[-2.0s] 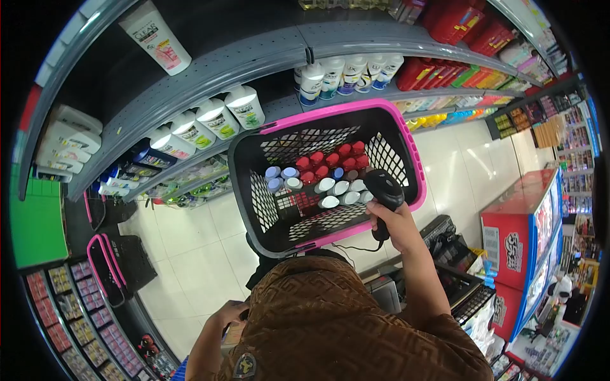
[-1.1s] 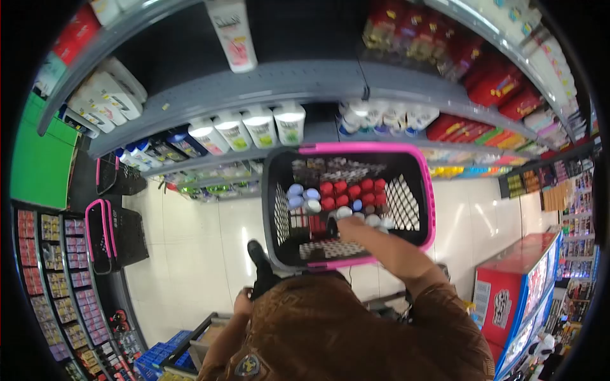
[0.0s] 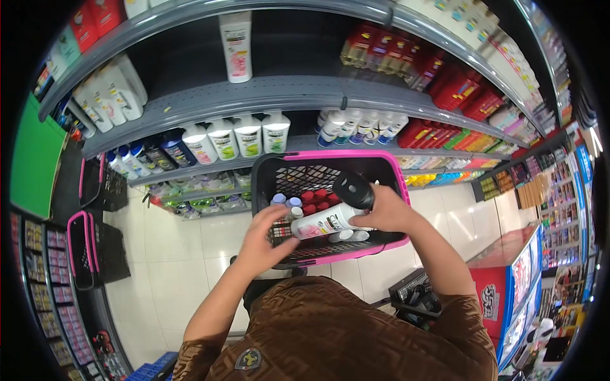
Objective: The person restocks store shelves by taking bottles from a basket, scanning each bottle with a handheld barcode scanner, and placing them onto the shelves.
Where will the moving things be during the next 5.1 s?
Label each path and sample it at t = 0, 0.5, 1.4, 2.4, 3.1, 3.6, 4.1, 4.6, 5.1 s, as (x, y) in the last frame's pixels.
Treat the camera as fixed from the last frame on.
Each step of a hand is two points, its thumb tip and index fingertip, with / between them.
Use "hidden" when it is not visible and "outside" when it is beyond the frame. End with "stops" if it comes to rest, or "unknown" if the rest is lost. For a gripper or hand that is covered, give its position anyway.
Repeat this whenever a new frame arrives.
black handheld barcode scanner: (355, 191) (384, 258) (351, 271) (263, 263) (258, 256) (273, 257) (339, 223) (393, 225) (410, 231)
white Clear bottle with pink flower label: (326, 222) (318, 220) (322, 228) (204, 57) (211, 56) stops
white Clear bottle with lime label: hidden hidden hidden hidden hidden hidden hidden (334, 212) (320, 217)
left hand: (290, 238)/(284, 211) (298, 208)/(342, 207) (304, 219)/(331, 212) (212, 65)/(206, 50) (220, 66)/(214, 51) (199, 67)/(197, 56) (238, 218)/(241, 214) (323, 227)/(322, 221) (326, 227)/(321, 215)
right hand: (354, 222)/(352, 197) (372, 275)/(374, 252) (345, 301)/(346, 267) (242, 282)/(255, 267) (236, 274)/(249, 261) (256, 277)/(267, 262) (321, 241)/(327, 234) (385, 232)/(379, 233) (405, 240)/(402, 239)

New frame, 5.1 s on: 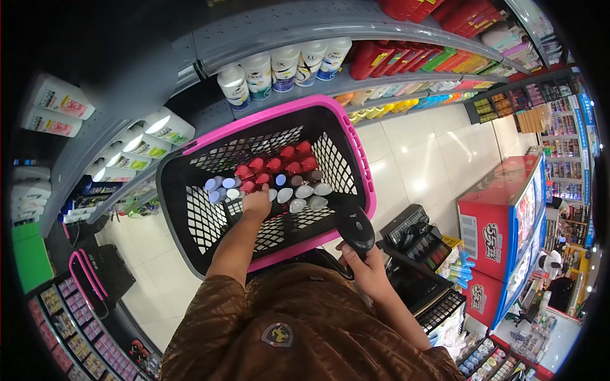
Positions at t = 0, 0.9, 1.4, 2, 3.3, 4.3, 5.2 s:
black handheld barcode scanner: (355, 230) (299, 235) (294, 299) (188, 318) (143, 312) (173, 296) (156, 310)
white Clear bottle with lime label: (258, 195) (227, 251) (235, 262) (142, 284) (41, 143) (48, 132) (44, 137)
left hand: (270, 204)/(262, 189) (206, 230)/(235, 225) (208, 236)/(262, 233) (128, 264)/(160, 261) (44, 144)/(37, 132) (57, 143)/(54, 122) (53, 150)/(43, 135)
right hand: (344, 247)/(342, 240) (303, 259)/(301, 240) (301, 315)/(298, 290) (199, 332)/(197, 310) (148, 326)/(141, 309) (177, 313)/(174, 298) (163, 326)/(159, 311)

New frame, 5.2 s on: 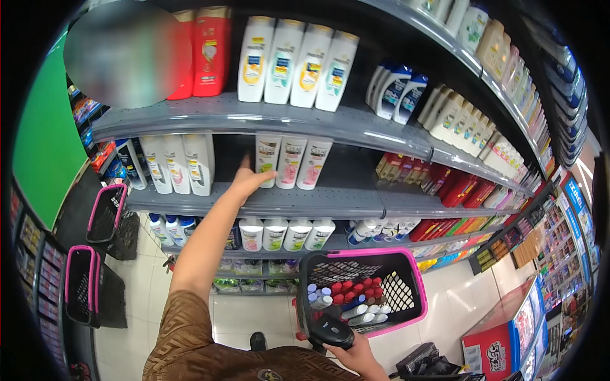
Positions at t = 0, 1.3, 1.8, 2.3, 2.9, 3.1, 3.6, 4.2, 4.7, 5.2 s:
black handheld barcode scanner: (331, 331) (336, 325) (340, 309) (375, 293) (374, 332) (357, 333) (304, 327) (303, 280) (295, 276) (316, 297)
white Clear bottle with green mint label: hidden (359, 310) (379, 306) (404, 292) (396, 305) (380, 306) (345, 303) (326, 298) (307, 297) (282, 262)
left hand: (270, 177)/(251, 153) (347, 330)/(342, 327) (355, 317)/(348, 310) (393, 308)/(382, 293) (379, 345)/(376, 334) (363, 346)/(361, 333) (310, 344)/(313, 333) (303, 288)/(280, 272) (308, 327)/(302, 280) (266, 271)/(268, 242)
right hand: (326, 347)/(330, 333) (368, 321)/(365, 319) (386, 309)/(386, 301) (419, 282)/(405, 284) (405, 299)/(376, 297) (390, 300)/(357, 300) (359, 293)/(319, 288) (340, 294)/(320, 276) (303, 297)/(313, 278) (305, 315)/(333, 284)

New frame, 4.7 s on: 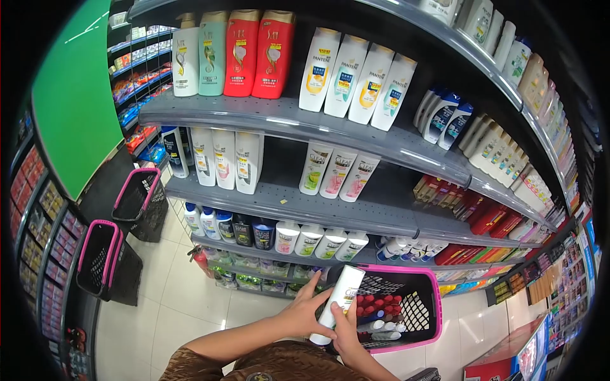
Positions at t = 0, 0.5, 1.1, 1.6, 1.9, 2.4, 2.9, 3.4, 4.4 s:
black handheld barcode scanner: (329, 284) (344, 306) (359, 333) (358, 333) (357, 333) (357, 332) (360, 332) (367, 321) (319, 341)
white Clear bottle with green mint label: (337, 305) (322, 269) (288, 164) stops
left hand: (332, 334)/(335, 288) (304, 275)/(312, 248) (292, 179)/(286, 154) (295, 182)/(284, 161) (294, 182)/(285, 162) (295, 182)/(284, 160) (302, 203)/(293, 175) (365, 334)/(357, 317) (322, 347)/(326, 341)
right hand: (334, 305)/(345, 288) (330, 322)/(361, 296) (361, 346)/(369, 330) (359, 344)/(366, 331) (359, 344)/(365, 332) (359, 344)/(365, 332) (361, 345)/(367, 331) (364, 334)/(371, 319) (395, 338)/(390, 333)

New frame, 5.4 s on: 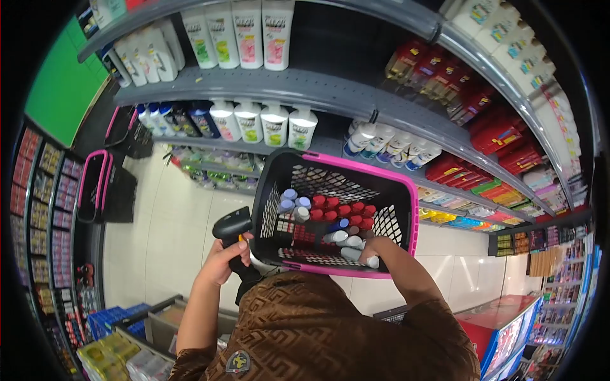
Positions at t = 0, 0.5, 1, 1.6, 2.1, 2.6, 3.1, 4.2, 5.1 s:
black handheld barcode scanner: (233, 227) (253, 204) (259, 184) (216, 215) (178, 220) (159, 201) (150, 203) (168, 196) (186, 206)
white Clear bottle with green mint label: (360, 257) (357, 252) (322, 206) (278, 189) (220, 190) (228, 133) (257, 43) (277, 41) (276, 43)
left hand: (245, 244)/(249, 237) (263, 226)/(265, 221) (269, 191)/(280, 195) (216, 240)/(225, 213) (166, 232)/(180, 217) (150, 220)/(161, 205) (145, 223)/(154, 208) (164, 216)/(167, 210) (182, 228)/(189, 219)
right hand: (362, 264)/(370, 252) (365, 250)/(369, 246) (370, 211)/(357, 195) (302, 153)/(278, 148) (247, 161)/(234, 153) (249, 111)/(260, 104) (245, 34)/(287, 26) (254, 67)/(295, 47) (256, 70)/(296, 50)

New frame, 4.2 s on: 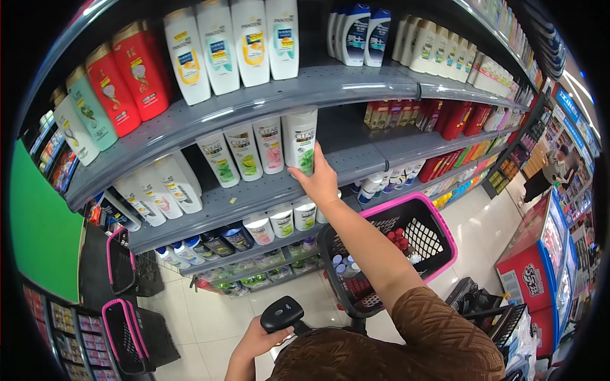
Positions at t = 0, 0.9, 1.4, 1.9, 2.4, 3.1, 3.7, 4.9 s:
black handheld barcode scanner: (282, 314) (305, 312) (321, 313) (374, 302) (384, 323) (376, 279) (419, 280) (404, 290)
white Clear bottle with green mint label: hidden hidden hidden (414, 258) (406, 263) (428, 257) (419, 247) (412, 248)
left hand: (292, 332)/(288, 326) (316, 330)/(312, 320) (332, 327)/(328, 318) (387, 312)/(379, 308) (399, 326)/(391, 324) (396, 288)/(382, 278) (434, 288)/(418, 275) (418, 307)/(406, 293)
right hand: (291, 171)/(318, 141) (292, 173)/(318, 142) (370, 197)/(373, 189) (419, 266)/(418, 257) (415, 270)/(413, 259) (457, 240)/(448, 242) (420, 232)/(406, 236) (414, 229)/(392, 243)

